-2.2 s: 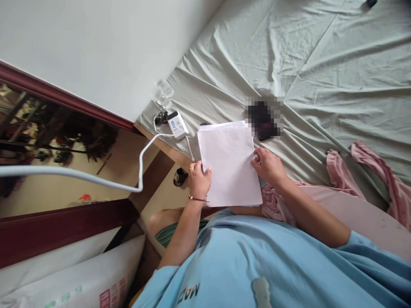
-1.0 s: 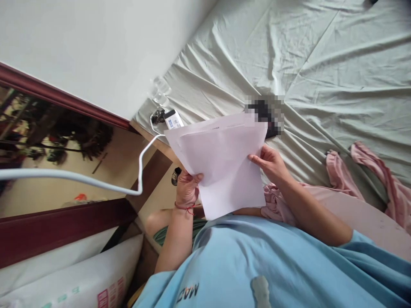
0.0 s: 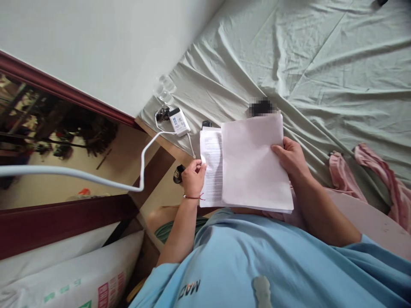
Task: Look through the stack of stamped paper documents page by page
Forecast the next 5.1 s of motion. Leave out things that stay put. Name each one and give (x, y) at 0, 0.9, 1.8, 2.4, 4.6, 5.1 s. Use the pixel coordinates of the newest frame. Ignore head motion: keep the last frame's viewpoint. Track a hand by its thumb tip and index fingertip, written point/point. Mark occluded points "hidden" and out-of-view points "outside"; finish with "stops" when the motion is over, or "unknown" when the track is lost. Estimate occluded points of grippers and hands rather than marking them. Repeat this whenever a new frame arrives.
right hand: (271, 148)/(269, 144) (263, 149)/(263, 147) (257, 155)/(254, 152) (257, 155)/(253, 151) unknown

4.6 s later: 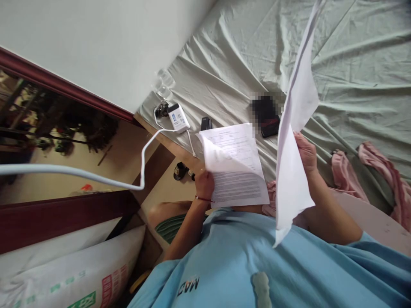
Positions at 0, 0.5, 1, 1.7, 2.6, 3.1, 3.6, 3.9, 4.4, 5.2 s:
stack of white paper documents: hidden (250, 158) (242, 166) (240, 166) (234, 169) (237, 170) (240, 170) (239, 168) (240, 170) (237, 172)

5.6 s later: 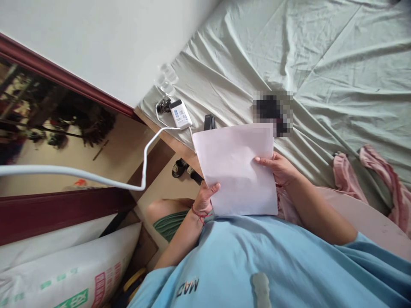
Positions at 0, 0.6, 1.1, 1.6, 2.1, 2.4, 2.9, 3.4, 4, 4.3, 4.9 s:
left hand: (219, 183)/(220, 173) (213, 166)/(213, 163) (224, 168)/(221, 159) (219, 160)/(220, 157) (205, 143)/(204, 133) (208, 136)/(211, 135) (204, 133)/(211, 133) (210, 141)/(208, 142) (213, 148)/(211, 150) stops
right hand: (254, 160)/(251, 157) (254, 165)/(249, 161) (260, 151)/(253, 155) (252, 155)/(250, 163) (252, 156)/(251, 162) (254, 153)/(251, 157) (257, 149)/(255, 152) (254, 151)/(251, 154) (255, 149)/(252, 153) (263, 144)/(262, 148) (265, 144)/(264, 146)

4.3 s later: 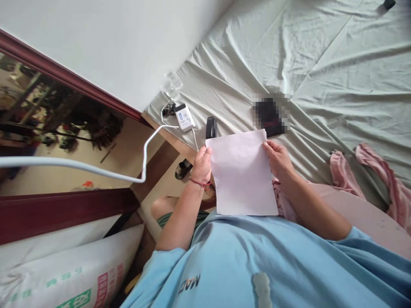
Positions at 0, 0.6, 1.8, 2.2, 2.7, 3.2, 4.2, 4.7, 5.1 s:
stack of white paper documents: (241, 173) (241, 172) (240, 167) (243, 165) (240, 176) (238, 173) (238, 171) stops
left hand: (213, 146)/(214, 147) (212, 146)/(214, 147) (216, 157)/(216, 157) (220, 168)/(223, 167) (217, 181)/(218, 180) (216, 182)/(218, 181) unknown
right hand: (261, 142)/(261, 147) (263, 142)/(262, 145) (257, 146)/(257, 150) (260, 144)/(260, 148) (249, 152)/(252, 157) (247, 153)/(256, 157) (250, 151)/(254, 157) (252, 150)/(256, 157) (253, 149)/(257, 157)

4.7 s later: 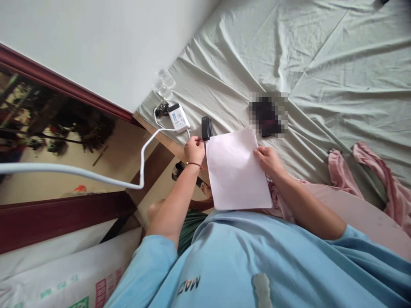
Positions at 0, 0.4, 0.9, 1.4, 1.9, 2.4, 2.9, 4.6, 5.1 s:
left hand: (201, 142)/(203, 139) (200, 144)/(208, 135) (198, 146)/(201, 136) (205, 171)/(211, 176) (214, 170)/(214, 177) (214, 172)/(216, 174) (216, 175)/(215, 183) unknown
right hand: (251, 150)/(255, 158) (251, 150)/(255, 158) (249, 152)/(251, 158) (254, 148)/(251, 151) (258, 145)/(257, 148) (258, 146)/(260, 149) (258, 147)/(260, 150) (253, 164)/(246, 169) (263, 141)/(257, 148)

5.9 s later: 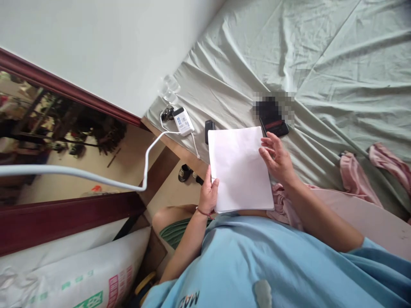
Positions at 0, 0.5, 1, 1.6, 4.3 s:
left hand: (218, 178)/(209, 164) (219, 178)/(220, 178) (218, 178)/(219, 177) (218, 178)/(219, 176) (213, 184)/(210, 181)
right hand: (259, 150)/(264, 133) (261, 154)/(262, 154) (260, 154)/(262, 155) (262, 154)/(260, 154) (259, 156)/(259, 158)

